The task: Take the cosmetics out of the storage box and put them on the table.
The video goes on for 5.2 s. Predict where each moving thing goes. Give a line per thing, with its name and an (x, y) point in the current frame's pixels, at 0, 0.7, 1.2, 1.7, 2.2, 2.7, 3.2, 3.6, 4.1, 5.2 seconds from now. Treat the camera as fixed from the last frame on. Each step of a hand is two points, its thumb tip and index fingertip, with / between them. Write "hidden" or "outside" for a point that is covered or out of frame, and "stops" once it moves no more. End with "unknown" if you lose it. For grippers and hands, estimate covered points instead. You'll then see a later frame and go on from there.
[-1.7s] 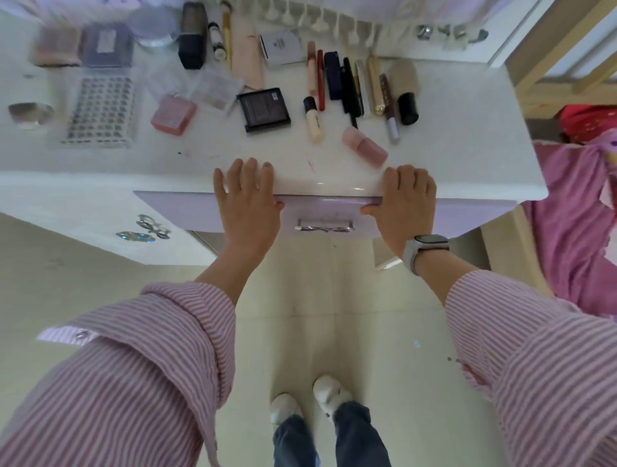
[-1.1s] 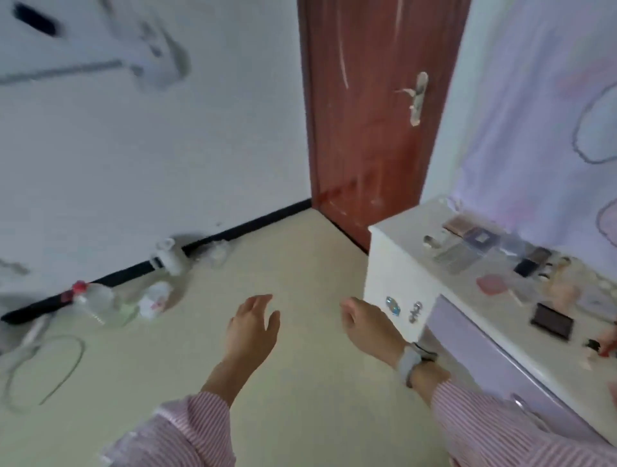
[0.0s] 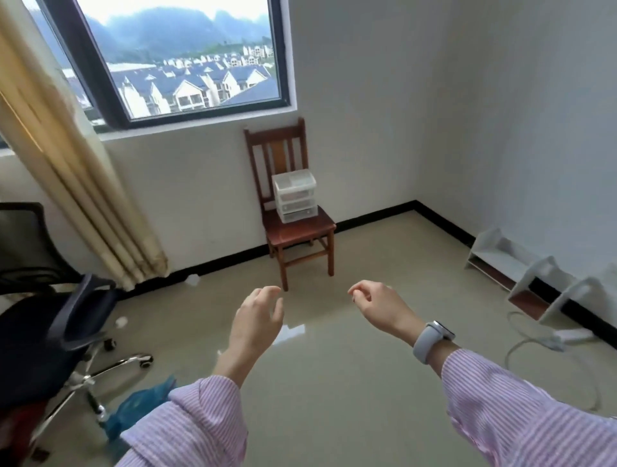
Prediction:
small clear eyeshadow palette: hidden hidden hidden hidden (299, 183) (299, 183) (301, 195) (300, 195) (308, 186) (314, 194)
black makeup brush: hidden hidden hidden hidden (300, 183) (300, 183) (297, 190) (296, 190) (301, 183) (319, 188)
yellow makeup brush: hidden hidden hidden hidden (307, 189) (307, 189) (301, 193) (298, 194) (307, 188) (321, 197)
left hand: (279, 298)/(279, 289) (275, 193)/(274, 192) (282, 182)/(280, 179) (285, 194)/(283, 190) (285, 190)/(283, 190) (286, 204)/(290, 202) (287, 211)/(291, 208) (288, 209)/(291, 207) (293, 200)/(293, 203) (292, 202)/(293, 206)
right hand: (355, 291)/(347, 294) (322, 190)/(316, 192) (312, 181)/(309, 182) (299, 194)/(297, 190) (303, 201)/(300, 199) (305, 195)/(304, 199) (306, 202)/(307, 199) (304, 199)/(305, 199) (312, 192)/(312, 192) (319, 204)/(318, 203)

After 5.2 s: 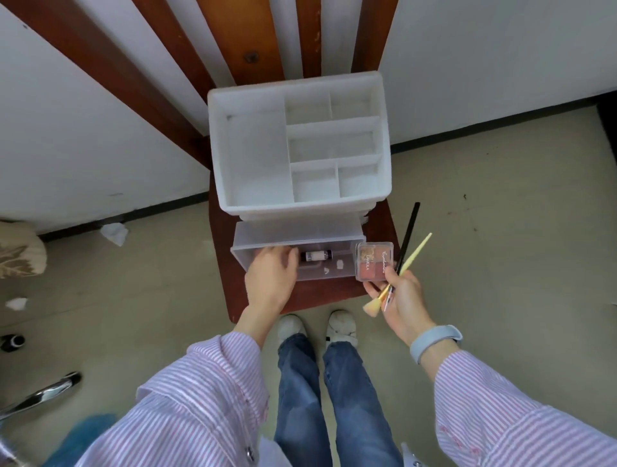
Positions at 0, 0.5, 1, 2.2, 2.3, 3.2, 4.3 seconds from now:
clear plastic drawer: (301, 250) (300, 253) (302, 282) stops
round pink compact: hidden (274, 257) (274, 257) (313, 311) (308, 311) (273, 279) hidden
small clear eyeshadow palette: (374, 261) (367, 277) (366, 300) (351, 313) (351, 316) stops
black makeup brush: (405, 246) (395, 258) (389, 263) (379, 278) (380, 280) (382, 280) (380, 271)
yellow makeup brush: (400, 272) (398, 281) (388, 295) (375, 305) stops
pale pink lip tint tube: (316, 256) (316, 256) (316, 256) (316, 256) (324, 305) (300, 290) (235, 334)
left hand: (292, 248)/(294, 254) (252, 262)/(243, 256) (246, 288)/(246, 296) (318, 298)/(326, 288) (316, 291)/(326, 286) (295, 309)/(292, 289) (239, 335)/(237, 294)
right hand: (382, 270)/(379, 262) (382, 280)/(380, 273) (377, 278)/(370, 286) (366, 294)/(360, 296) (366, 297)/(361, 298) (361, 297)/(363, 297) (365, 298)/(365, 306)

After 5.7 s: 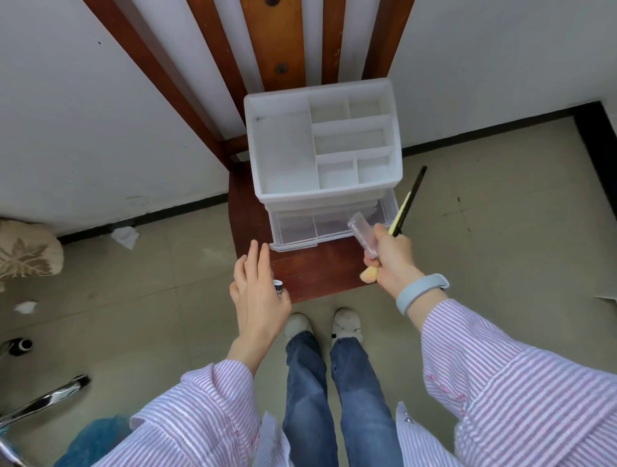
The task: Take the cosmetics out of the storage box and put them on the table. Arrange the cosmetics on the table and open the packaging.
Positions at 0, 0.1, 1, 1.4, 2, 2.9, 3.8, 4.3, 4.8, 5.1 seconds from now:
small clear eyeshadow palette: (363, 234) (357, 247) (375, 241) (453, 390) hidden hidden hidden hidden hidden hidden
black makeup brush: (409, 204) (401, 199) (379, 190) (452, 283) hidden hidden hidden hidden hidden hidden
yellow makeup brush: (389, 231) (391, 227) (387, 201) (516, 461) hidden hidden hidden hidden hidden hidden
pale pink lip tint tube: (277, 287) (283, 285) (293, 251) (331, 325) outside hidden hidden hidden hidden hidden
left hand: (276, 286)/(263, 243) (282, 285)/(268, 242) (291, 253)/(292, 220) (329, 331)/(350, 297) outside unknown
right hand: (376, 228)/(374, 239) (378, 227)/(372, 243) (382, 220)/(378, 219) (443, 318)/(429, 328) unknown

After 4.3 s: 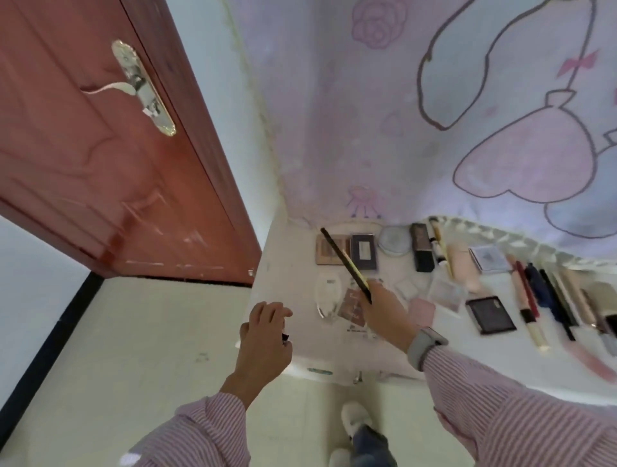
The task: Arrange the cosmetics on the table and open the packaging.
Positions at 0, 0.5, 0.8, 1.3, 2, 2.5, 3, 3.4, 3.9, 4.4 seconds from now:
small clear eyeshadow palette: (354, 306) (294, 220) (297, 216) (294, 206) stops
black makeup brush: (347, 265) (281, 220) (293, 230) (298, 233) (298, 235) (296, 240) (295, 239) (288, 243) (303, 235) (298, 233)
yellow makeup brush: (359, 279) (320, 240) (305, 224) (301, 239) (314, 241) (319, 235) (306, 230) (303, 234) (315, 237) (282, 239)
pale pink lip tint tube: (284, 338) (290, 289) (296, 278) (293, 272) (285, 273) stops
left hand: (282, 335)/(289, 306) (286, 295)/(298, 268) (303, 273)/(308, 255) (296, 273)/(301, 253) (294, 236)/(301, 236) (284, 237)/(288, 239) (284, 238)/(285, 238) (275, 242)/(277, 241) (295, 233)/(295, 233) (269, 243)/(272, 241)
right hand: (359, 290)/(356, 293) (304, 226)/(299, 222) (323, 225)/(311, 216) (319, 246)/(303, 232) (325, 244)/(322, 244) (332, 243)/(330, 237) (323, 240)/(318, 234) (316, 240)/(312, 237) (328, 238)/(329, 242) (310, 251)/(302, 242)

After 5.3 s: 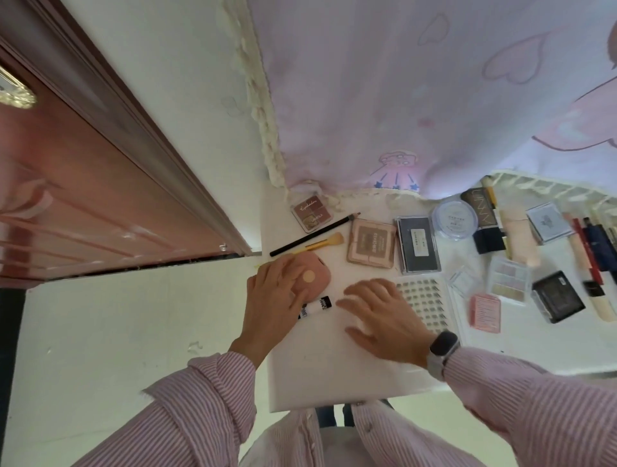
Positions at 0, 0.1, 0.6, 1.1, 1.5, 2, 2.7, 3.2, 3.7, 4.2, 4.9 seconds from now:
pale pink lip tint tube: (313, 307) (313, 307) (313, 307) (315, 308) (331, 302) (314, 318) (314, 327) (329, 321) (359, 343) (353, 349) (344, 367)
black lip tint cap with applicator: (326, 302) (326, 302) (326, 302) (327, 308) (346, 299) (331, 325) (329, 320) (335, 305) (361, 323) (355, 329) (360, 289)
white and rose-gold eyelash curler: (372, 327) (372, 328) (378, 317) (383, 307) stops
left hand: (306, 288)/(303, 267) (313, 296)/(305, 274) (318, 295)/(306, 273) (307, 289)/(306, 247) (301, 304)/(296, 280) (311, 309)/(312, 306) (328, 324)/(315, 316) (307, 310)/(327, 322) (332, 338)/(348, 345) (329, 346)/(341, 348) (321, 360)/(343, 347)
right hand: (346, 324)/(339, 301) (355, 344)/(343, 313) (349, 308)/(345, 286) (331, 304)/(330, 300) (349, 297)/(349, 296) (333, 327)/(325, 324) (324, 304)/(331, 315) (330, 299)/(336, 301) (354, 325)/(354, 325) (350, 330)/(336, 331) (360, 292)/(345, 287)

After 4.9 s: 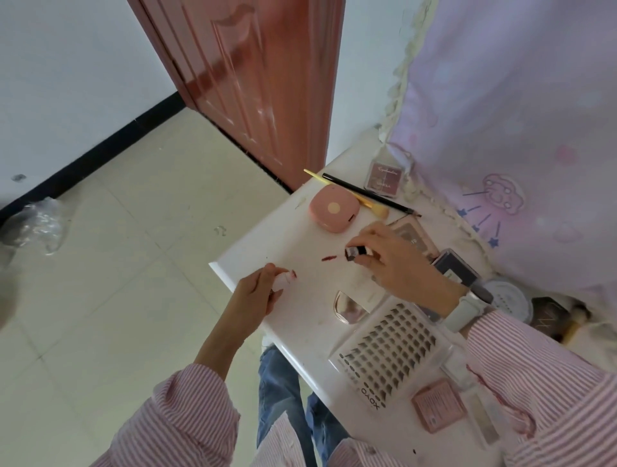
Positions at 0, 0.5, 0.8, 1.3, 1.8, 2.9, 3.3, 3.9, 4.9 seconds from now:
round pink compact: (335, 207) (335, 207) (335, 207) (335, 207) (328, 219) (328, 258) (337, 255) (336, 254) (318, 215)
pale pink lip tint tube: (281, 281) (240, 244) (257, 243) (261, 247) stops
black lip tint cap with applicator: (355, 252) (299, 230) (275, 235) stops
left hand: (273, 260)/(297, 274) (256, 242)/(250, 233) (263, 244)/(259, 237) (271, 256)/(253, 244) (261, 275)/(246, 260) (288, 220)/(340, 241) (308, 224)/(360, 251) (314, 226)/(349, 246) (326, 269)/(323, 233)
right hand: (352, 253)/(346, 241) (296, 233)/(299, 228) (275, 236)/(275, 225) (295, 238)/(289, 221) (323, 233)/(324, 191) (350, 264)/(332, 236) (350, 262)/(341, 248) (367, 213)/(360, 212) (378, 205)/(377, 223)

